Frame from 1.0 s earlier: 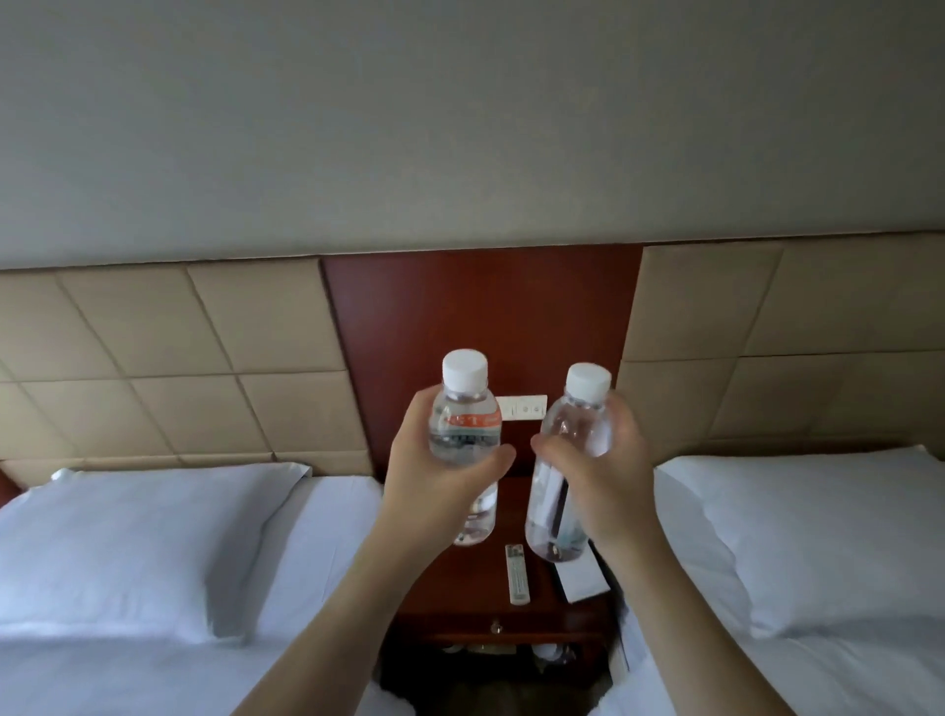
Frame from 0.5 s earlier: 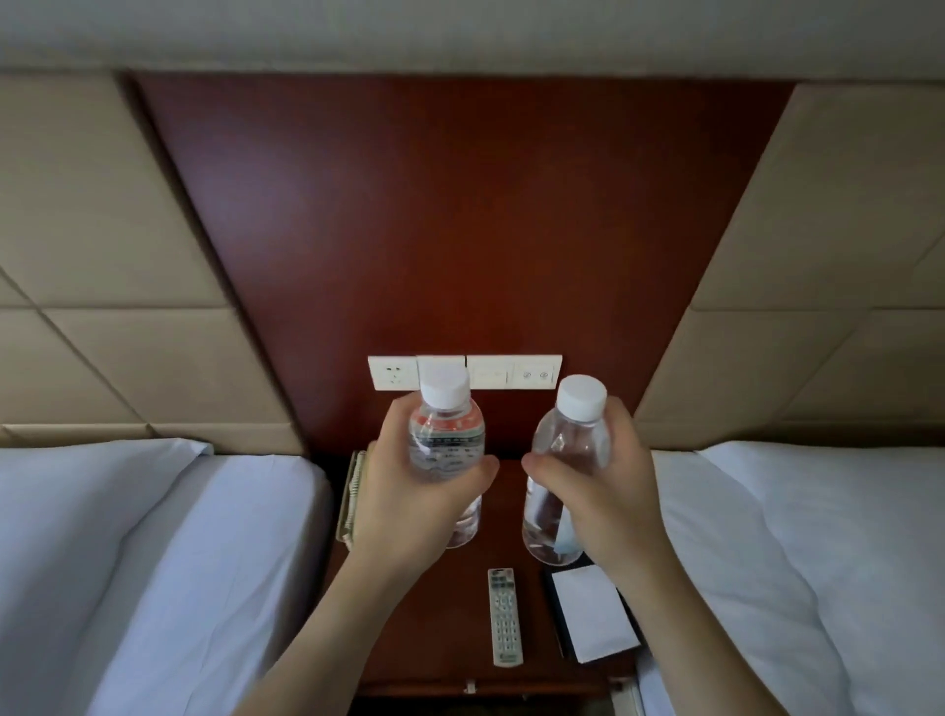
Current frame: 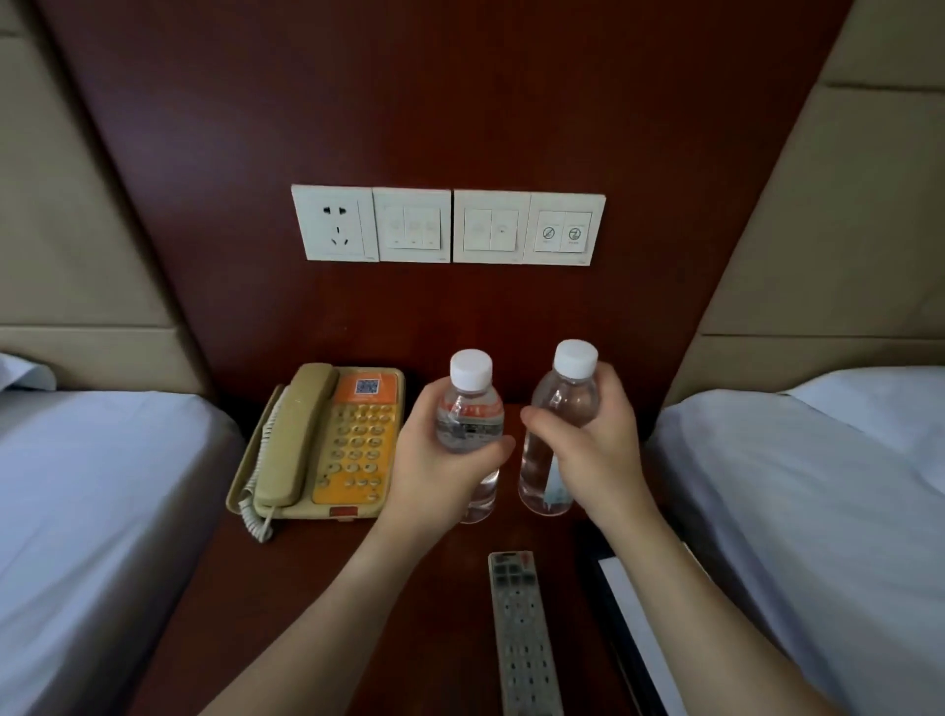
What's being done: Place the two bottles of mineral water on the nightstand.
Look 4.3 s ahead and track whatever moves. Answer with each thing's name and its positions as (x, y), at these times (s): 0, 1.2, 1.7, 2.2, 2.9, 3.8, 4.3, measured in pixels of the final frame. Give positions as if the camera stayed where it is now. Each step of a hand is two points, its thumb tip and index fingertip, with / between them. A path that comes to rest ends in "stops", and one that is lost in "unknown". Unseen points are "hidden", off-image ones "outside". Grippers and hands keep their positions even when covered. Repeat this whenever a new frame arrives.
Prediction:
clear water bottle with white cap: (470, 437) (471, 374) stops
clear water bottle with white cap: (560, 430) (518, 376) (518, 374) (518, 372) (519, 370) (519, 369) (517, 377)
left hand: (505, 446)/(478, 399) (496, 417)/(471, 384) (495, 416)/(454, 381) (496, 419)/(455, 387) (499, 419)/(458, 385) (487, 414)/(448, 385) (491, 421)/(429, 380)
right hand: (525, 417)/(552, 380) (492, 428)/(520, 389) (489, 427)/(518, 390) (490, 426)/(518, 390) (492, 427)/(517, 390) (490, 426)/(515, 385) (510, 432)/(549, 391)

